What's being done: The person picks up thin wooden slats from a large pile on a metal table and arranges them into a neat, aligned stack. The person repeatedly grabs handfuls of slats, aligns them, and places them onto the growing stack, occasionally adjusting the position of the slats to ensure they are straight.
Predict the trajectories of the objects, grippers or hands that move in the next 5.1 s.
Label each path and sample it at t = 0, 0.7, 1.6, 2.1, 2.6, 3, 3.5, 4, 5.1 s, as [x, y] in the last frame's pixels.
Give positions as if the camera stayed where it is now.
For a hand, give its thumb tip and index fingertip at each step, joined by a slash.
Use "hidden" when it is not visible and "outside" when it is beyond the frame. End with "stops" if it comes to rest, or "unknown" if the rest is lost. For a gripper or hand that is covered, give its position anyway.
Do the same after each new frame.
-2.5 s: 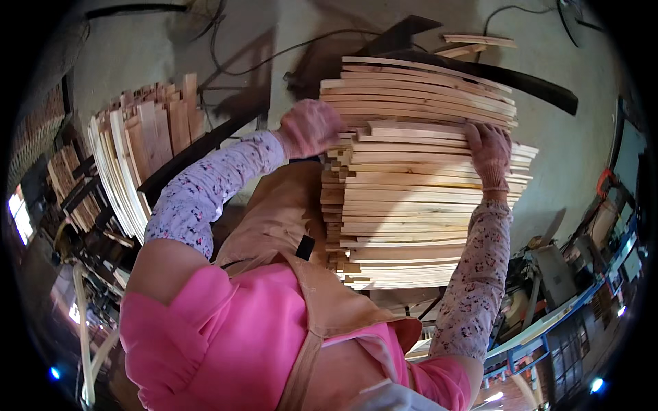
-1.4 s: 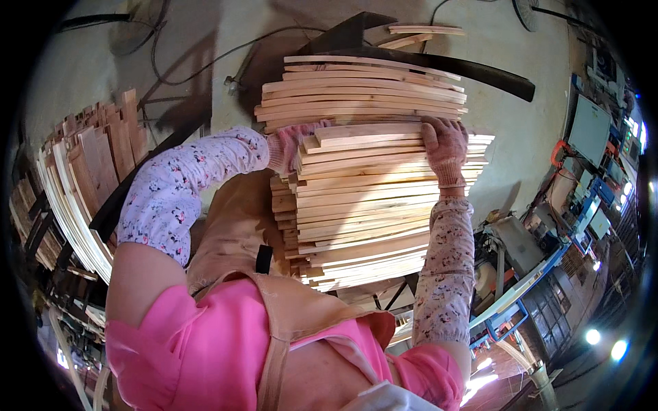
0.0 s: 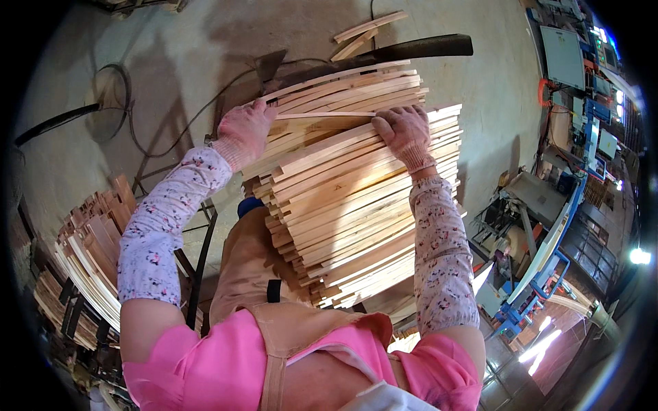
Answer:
thin wooden slat: [329, 115] [313, 114] [323, 69] hidden hidden hidden hidden hidden hidden
batch of aligned wooden slats: hidden hidden hidden [358, 387] [339, 383] [338, 386] [335, 385] [359, 387] [417, 344]
layer of aligned wooden slats: hidden hidden [404, 335] [404, 335] [404, 335] [404, 335] [404, 335] [404, 335] [391, 343]
left hand: [264, 136]/[269, 113] [199, 157]/[196, 145] [259, 99]/[259, 95] [332, 151]/[339, 120] [347, 344]/[354, 333] [344, 354]/[356, 340] [346, 355]/[359, 339] [362, 362]/[376, 349] [440, 313]/[447, 308]
right hand: [373, 120]/[378, 115] [367, 121]/[372, 120] [346, 145]/[367, 121] [354, 353]/[361, 348] [302, 370]/[294, 365] [302, 372]/[297, 369] [307, 377]/[301, 372] [321, 383]/[315, 381] [370, 345]/[361, 345]

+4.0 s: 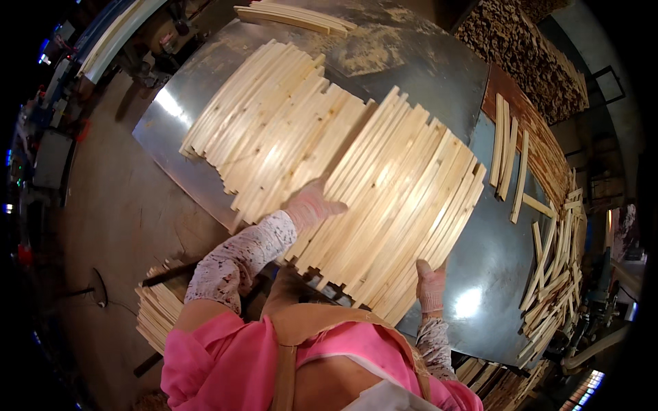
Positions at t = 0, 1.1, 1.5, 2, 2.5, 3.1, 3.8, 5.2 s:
batch of aligned wooden slats: [391, 206] [262, 123] [210, 130] [215, 129] [216, 140] stops
layer of aligned wooden slats: [269, 128] [297, 159] [241, 157] [238, 160] [251, 168] stops
small bunch of wooden slats: [503, 147] [503, 147] [503, 147] [503, 147] [503, 147] [505, 150] [488, 201] [455, 164]
thin wooden slat: [521, 177] [521, 177] [521, 177] [521, 177] [527, 179] [512, 157] [500, 207] [490, 201]
left hand: [342, 206]/[320, 173] [215, 112]/[213, 95] [163, 123]/[163, 118] [218, 113]/[210, 96] [456, 201]/[455, 178] [494, 175]/[491, 159] [464, 231]/[457, 219] [439, 189]/[437, 181]
right hand: [419, 258]/[437, 242] [325, 179]/[344, 178] [251, 187]/[285, 185] [412, 222]/[425, 213] [505, 209]/[514, 205] [503, 172]/[504, 169] [480, 229]/[489, 220] [463, 242]/[479, 231]

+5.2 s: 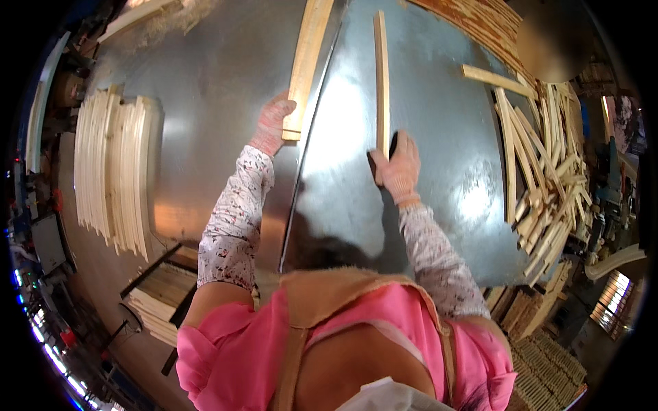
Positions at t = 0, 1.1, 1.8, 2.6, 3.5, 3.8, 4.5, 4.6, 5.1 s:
small bunch of wooden slats: [306, 62] outside stops
thin wooden slat: [382, 87] [153, 169] hidden hidden hidden hidden hidden hidden hidden
thin wooden slat: [499, 81] [499, 81] [499, 81] [509, 82] outside stops
thin wooden slat: [508, 154] [508, 154] [506, 146] [491, 63] [439, 119] [446, 164] [410, 182] [404, 175] [416, 195]
bundle of wooden slats: hidden hidden [535, 157] [522, 155] [513, 146] [454, 201] [419, 197] [415, 191] [432, 208]
pair of wooden slats: hidden hidden hidden hidden [538, 208] [538, 208] [508, 192] [511, 188] [504, 238]
left hand: [293, 102]/[300, 91] [158, 193]/[146, 189] [423, 190]/[417, 173] [475, 80]/[472, 63] [445, 141]/[449, 141] [443, 208]/[447, 206] [409, 240]/[391, 223] [402, 234]/[383, 217] [432, 242]/[406, 217]
right hand: [374, 153]/[398, 131] [319, 237]/[318, 219] [498, 202]/[507, 193] [525, 169]/[532, 152] [509, 149]/[496, 147] [451, 171]/[441, 174] [509, 189]/[511, 170] [497, 191]/[501, 166] [504, 177]/[514, 171]

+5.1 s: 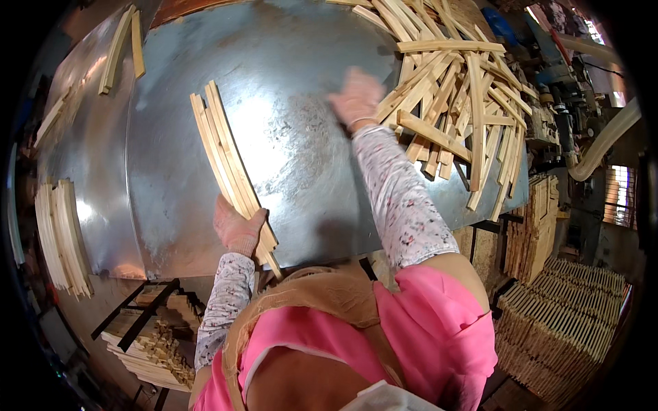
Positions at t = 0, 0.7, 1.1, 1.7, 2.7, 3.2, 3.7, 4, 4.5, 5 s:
thin wooden slat: [216, 170] [213, 125] [220, 106] [225, 94] [214, 154] [197, 161] [196, 171] [203, 170] hidden hidden
bundle of wooden slats: [231, 175] [228, 141] [224, 144] [219, 144] [229, 162] [223, 166] [229, 175] [228, 172] [224, 162] [224, 162]
pair of wooden slats: [234, 159] [239, 119] [246, 102] [243, 99] hidden hidden hidden hidden hidden hidden
short wooden slat: hidden [329, 72] outside outside hidden hidden hidden hidden hidden hidden
thin wooden slat: hidden [397, 1] [397, 1] [373, 17] [239, 152] [237, 157] hidden hidden hidden hidden
pair of wooden slats: hidden hidden hidden hidden [387, 152] [383, 152] [245, 179] [243, 167] [252, 163] [252, 163]
curved wooden slat: hidden [350, 17] [350, 17] [350, 17] [350, 17] [350, 17] [350, 17] [350, 17] [230, 130] [288, 86]
left hand: [263, 211]/[220, 195] [251, 189]/[218, 168] [245, 198]/[215, 176] [243, 203]/[215, 179] [244, 206]/[213, 181] [246, 206]/[214, 178] [238, 195]/[211, 177] [256, 217]/[219, 189] [279, 191]/[263, 180] [304, 147]/[288, 126]
right hand: [332, 100]/[348, 88] [356, 150]/[350, 119] outside [380, 14]/[389, 18] [248, 176]/[255, 169] [371, 189]/[396, 177] [247, 227]/[262, 203] [312, 155]/[326, 131] [301, 195]/[293, 188] [367, 198]/[374, 189]

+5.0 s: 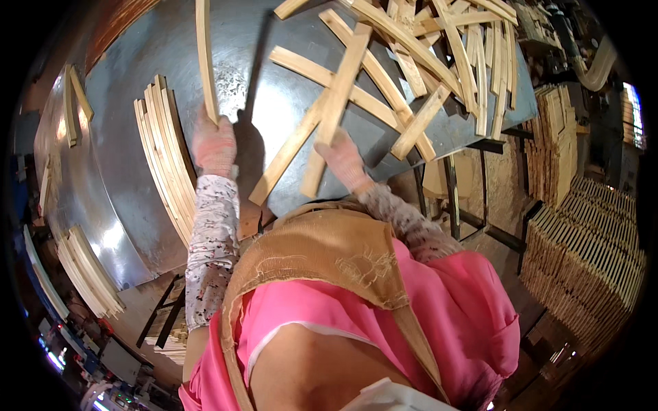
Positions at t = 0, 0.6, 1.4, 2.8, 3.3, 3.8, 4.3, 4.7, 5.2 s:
thin wooden slat: [80, 92] [80, 92] [80, 92] [80, 92] [80, 92] [80, 92] [76, 79] hidden hidden
curved wooden slat: [207, 62] [227, 108] [176, 166] [124, 144] [131, 32] [98, 67] [92, 73] [84, 76] [80, 110]
curved wooden slat: [337, 108] [230, 122] [164, 195] [120, 148] [101, 43] [82, 73] [77, 78] [76, 78] hidden
pair of wooden slats: [355, 87] [346, 73] [244, 96] [207, 151] hidden hidden hidden hidden hidden
thin wooden slat: [291, 147] [291, 147] [291, 147] [205, 21] [114, 33] [89, 67] [83, 73] [81, 74] hidden
left hand: [223, 117]/[204, 103] [241, 156]/[226, 143] [185, 190]/[190, 181] [151, 192]/[142, 192] [135, 59]/[132, 68] [94, 81]/[97, 91] [100, 83]/[89, 90] [80, 105]/[79, 107] [114, 128]/[105, 122]
right hand: [317, 143]/[329, 129] [379, 118]/[399, 89] [319, 103]/[299, 76] [221, 57]/[239, 35] [131, 74]/[139, 69] [156, 62]/[159, 58] [164, 64]/[164, 59] [153, 69]/[153, 65] [173, 51]/[169, 41]

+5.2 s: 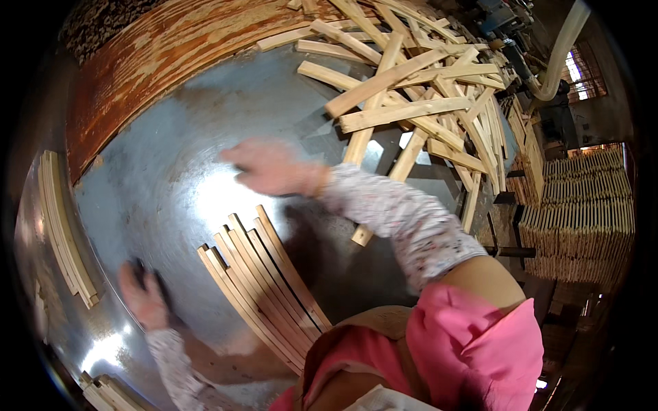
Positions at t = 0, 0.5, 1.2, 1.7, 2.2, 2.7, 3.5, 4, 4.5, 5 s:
bundle of wooden slats: [265, 288] [265, 288] [265, 288] [289, 293] [304, 324] [311, 321] [302, 318] [324, 319] [336, 316] [336, 316]
thin wooden slat: [386, 80] [386, 80] [193, 219] [264, 326] [271, 332] [271, 332] hidden hidden hidden hidden
pair of wooden slats: [403, 113] [394, 120] [494, 80] [373, 267] [362, 268] [326, 301] hidden hidden hidden hidden
knotty wooden slat: [396, 175] [396, 175] [396, 175] [396, 175] [396, 175] [407, 179] [349, 251] [327, 290] stops
thin wooden slat: hidden hidden hidden hidden hidden hidden [451, 192] [452, 190] [405, 183] [381, 208]
curved wooden slat: hidden hidden hidden hidden hidden [472, 132] [472, 132] [472, 132] [450, 113] hidden
left hand: [146, 274]/[125, 264] [263, 177]/[238, 160] [222, 307]/[205, 296] [312, 360]/[290, 356] [339, 342]/[307, 336] [352, 336]/[315, 335] [341, 307]/[310, 312] [357, 293]/[329, 291] [440, 194]/[419, 197] [408, 209]/[374, 203]
right hand: [242, 174]/[226, 156] [388, 126]/[373, 113] [480, 0]/outside [350, 231]/[342, 243] [334, 258]/[334, 244] [390, 186]/[380, 169] [367, 280]/[350, 261] [458, 204]/[452, 182] [467, 150]/[468, 137] [443, 169]/[437, 159]

